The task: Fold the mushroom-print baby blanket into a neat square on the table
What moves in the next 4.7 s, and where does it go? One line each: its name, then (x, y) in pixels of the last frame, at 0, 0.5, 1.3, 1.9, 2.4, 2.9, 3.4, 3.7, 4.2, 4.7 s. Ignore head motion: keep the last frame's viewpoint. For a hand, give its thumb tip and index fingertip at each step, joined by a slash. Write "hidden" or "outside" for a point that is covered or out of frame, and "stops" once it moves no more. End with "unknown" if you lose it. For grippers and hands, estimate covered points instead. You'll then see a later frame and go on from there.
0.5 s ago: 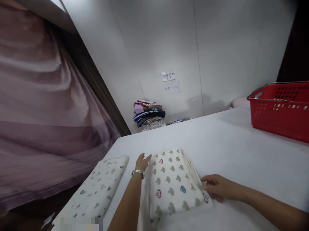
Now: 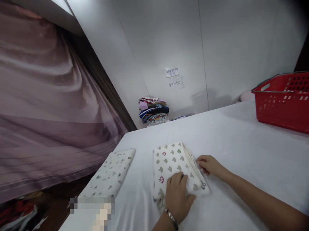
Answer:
left hand: (194, 199)/(189, 178) (189, 190)/(190, 178) (186, 168)/(186, 170) (186, 167)/(186, 171) (186, 166)/(187, 171) (189, 164)/(187, 169) (186, 163)/(187, 168) (188, 162)/(187, 168) stops
right hand: (198, 164)/(198, 165) (193, 165)/(199, 173) (196, 167)/(199, 171) (192, 170)/(194, 172) (193, 171)/(194, 173) (193, 169)/(193, 173) (196, 172)/(195, 172) (194, 169)/(193, 170) (194, 165)/(195, 167) (193, 168)/(194, 168)

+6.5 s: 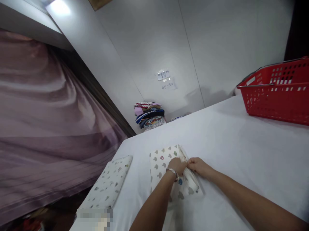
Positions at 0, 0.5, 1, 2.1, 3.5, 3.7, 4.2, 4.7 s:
white mushroom-print baby blanket: (170, 169) (170, 171) (171, 172) (171, 175) (170, 174) (170, 174) (170, 176) (171, 177)
right hand: (187, 166)/(189, 167) (188, 165)/(189, 166) (186, 172)/(185, 162) (186, 173)/(185, 156) (170, 174)/(167, 159) (172, 190)/(170, 174) (175, 187)/(172, 172) (163, 166)/(164, 154)

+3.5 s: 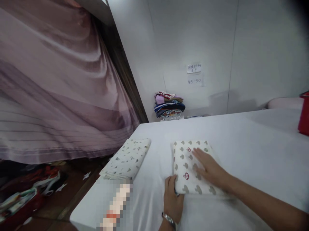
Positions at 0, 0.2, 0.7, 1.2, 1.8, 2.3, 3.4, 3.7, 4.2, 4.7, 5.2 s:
white mushroom-print baby blanket: (197, 166) (197, 165) (196, 167) (197, 168) (199, 168) (198, 168) (174, 161) stops
left hand: (178, 195)/(176, 176) (178, 195)/(177, 177) (177, 198)/(174, 182) (182, 160)/(177, 150) (184, 156)/(179, 148) (180, 170)/(177, 172) (193, 169)/(192, 163) (188, 159)/(187, 163) (187, 159)/(187, 163) (193, 168)/(192, 161) (195, 169)/(195, 163)
right hand: (198, 165)/(195, 150) (199, 181)/(195, 165) (201, 179)/(197, 165) (188, 156)/(189, 146) (192, 150)/(194, 143) unknown

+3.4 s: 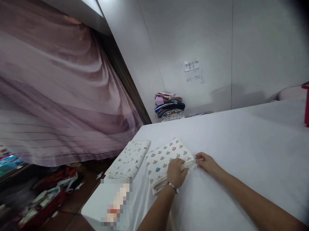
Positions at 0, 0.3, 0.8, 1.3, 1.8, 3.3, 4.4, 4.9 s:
white mushroom-print baby blanket: (169, 162) (169, 162) (168, 162) (169, 162) (169, 162) (170, 162) (171, 163) (191, 154)
left hand: (187, 169)/(186, 163) (182, 159)/(182, 163) (181, 159)/(182, 163) (187, 168)/(186, 161) (189, 169)/(189, 163) (158, 188)/(157, 182) (153, 168)/(153, 170) (168, 150)/(170, 147)
right hand: (196, 162)/(194, 158) (195, 165)/(190, 160) (197, 165)/(192, 165) (199, 163)/(195, 163) (193, 159)/(190, 155) (195, 164)/(190, 160) (182, 154)/(186, 155) (213, 148)/(208, 147)

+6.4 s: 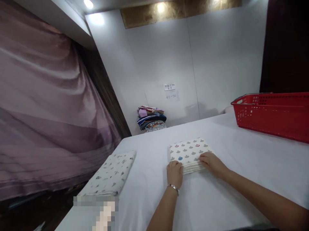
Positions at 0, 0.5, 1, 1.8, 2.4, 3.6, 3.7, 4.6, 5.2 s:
left hand: (181, 167)/(184, 166) (180, 166)/(183, 167) (184, 169)/(185, 163) (185, 166)/(187, 165) (186, 165)/(188, 164) (188, 168)/(189, 166) (188, 168)/(189, 166) (185, 165)/(186, 166) (185, 164)/(186, 166)

